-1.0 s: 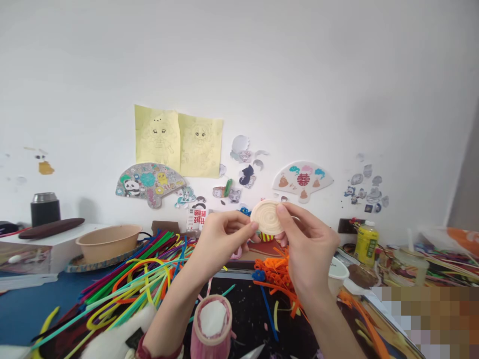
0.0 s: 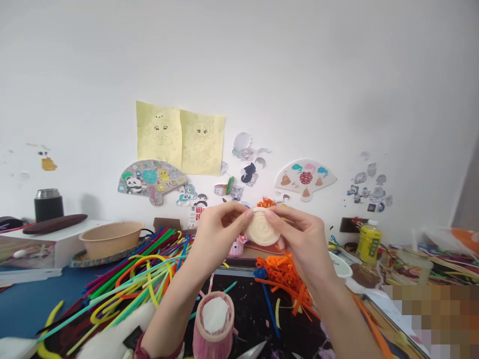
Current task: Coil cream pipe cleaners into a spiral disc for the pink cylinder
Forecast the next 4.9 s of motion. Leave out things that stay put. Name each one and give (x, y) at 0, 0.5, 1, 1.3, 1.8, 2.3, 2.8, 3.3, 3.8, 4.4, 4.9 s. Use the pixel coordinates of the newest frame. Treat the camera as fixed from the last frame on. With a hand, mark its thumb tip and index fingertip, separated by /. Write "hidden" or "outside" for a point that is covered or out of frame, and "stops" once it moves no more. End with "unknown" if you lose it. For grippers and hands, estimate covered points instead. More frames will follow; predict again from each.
cream pipe cleaner spiral disc: (263, 226) (260, 227) (262, 229) (267, 227) (276, 223) (270, 224) (262, 223) (261, 221) (261, 218) (259, 213) (252, 226)
left hand: (257, 214)/(256, 223) (256, 217)/(259, 221) (253, 217)/(256, 222) (252, 221)/(252, 229) (248, 229)/(248, 243) (241, 220)/(243, 232) (255, 220)/(255, 229) (257, 222)/(251, 227) (253, 216)/(252, 230) (251, 213)/(248, 226) (245, 210)/(247, 215)
right hand: (265, 213)/(264, 213) (263, 213)/(262, 213) (262, 214)/(262, 217) (268, 211)/(268, 214) (277, 207)/(277, 209) (273, 209)/(273, 211) (266, 212)/(267, 213) (271, 212)/(271, 218) (269, 210)/(268, 214) (264, 212)/(262, 215) (257, 220)/(255, 222)

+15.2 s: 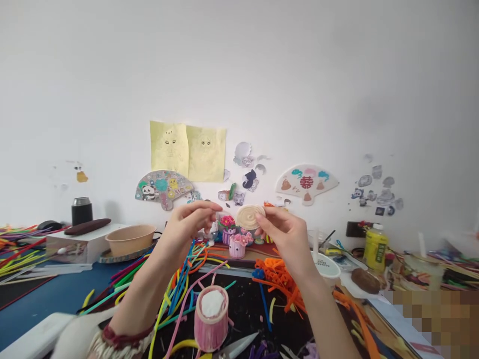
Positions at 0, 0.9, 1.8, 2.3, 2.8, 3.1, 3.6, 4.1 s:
cream pipe cleaner spiral disc: (250, 217) (242, 220) (235, 224) stops
left hand: (215, 211)/(220, 212) (201, 195)/(203, 201) (220, 203)/(222, 210) (225, 205)/(226, 213) (224, 206)/(225, 215) (225, 206)/(225, 213) (223, 207)/(227, 211) (226, 213)/(233, 214)
right hand: (255, 215)/(252, 215) (246, 218)/(245, 219) (240, 223)/(238, 226) (241, 222)/(237, 221) stops

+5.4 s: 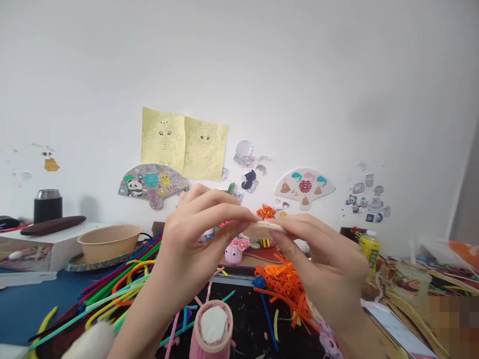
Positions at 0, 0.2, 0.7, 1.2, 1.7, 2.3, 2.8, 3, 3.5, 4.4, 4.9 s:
cream pipe cleaner spiral disc: (263, 228) (267, 229) (271, 232) (270, 233) (268, 236) (263, 236) stops
left hand: (245, 219)/(258, 226) (253, 223)/(267, 227) (257, 226)/(262, 237) (254, 224)/(258, 236) (251, 225)/(255, 237) (251, 224)/(255, 235) (249, 224)/(253, 238) stops
right hand: (276, 232)/(265, 230) (286, 234)/(272, 226) (285, 238)/(268, 224) (288, 233)/(268, 227) (277, 234)/(266, 236) (275, 236)/(269, 247) (277, 234)/(267, 246) (277, 235)/(265, 246) stops

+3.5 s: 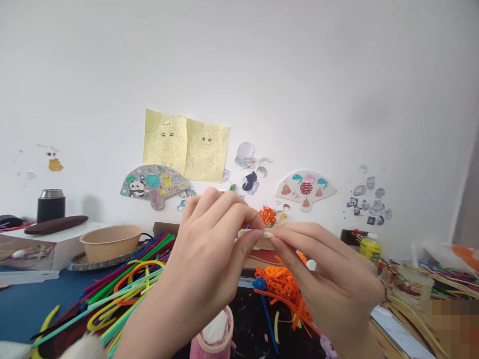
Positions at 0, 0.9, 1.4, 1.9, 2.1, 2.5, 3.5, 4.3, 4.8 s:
cream pipe cleaner spiral disc: (266, 239) (266, 238) (267, 238) (270, 231) (270, 229) (269, 229) (271, 229) stops
left hand: (253, 224)/(256, 240) (252, 225)/(257, 237) (253, 225)/(257, 240) (243, 214)/(254, 219) (247, 219)/(254, 225) (247, 221)/(255, 224) (250, 223)/(262, 220) (247, 223)/(267, 212) (251, 222)/(272, 213)
right hand: (279, 236)/(267, 245) (282, 234)/(267, 242) (280, 235)/(268, 243) (283, 224)/(282, 229) (283, 222)/(282, 221) (280, 223)/(285, 221) (281, 223)/(285, 223) stops

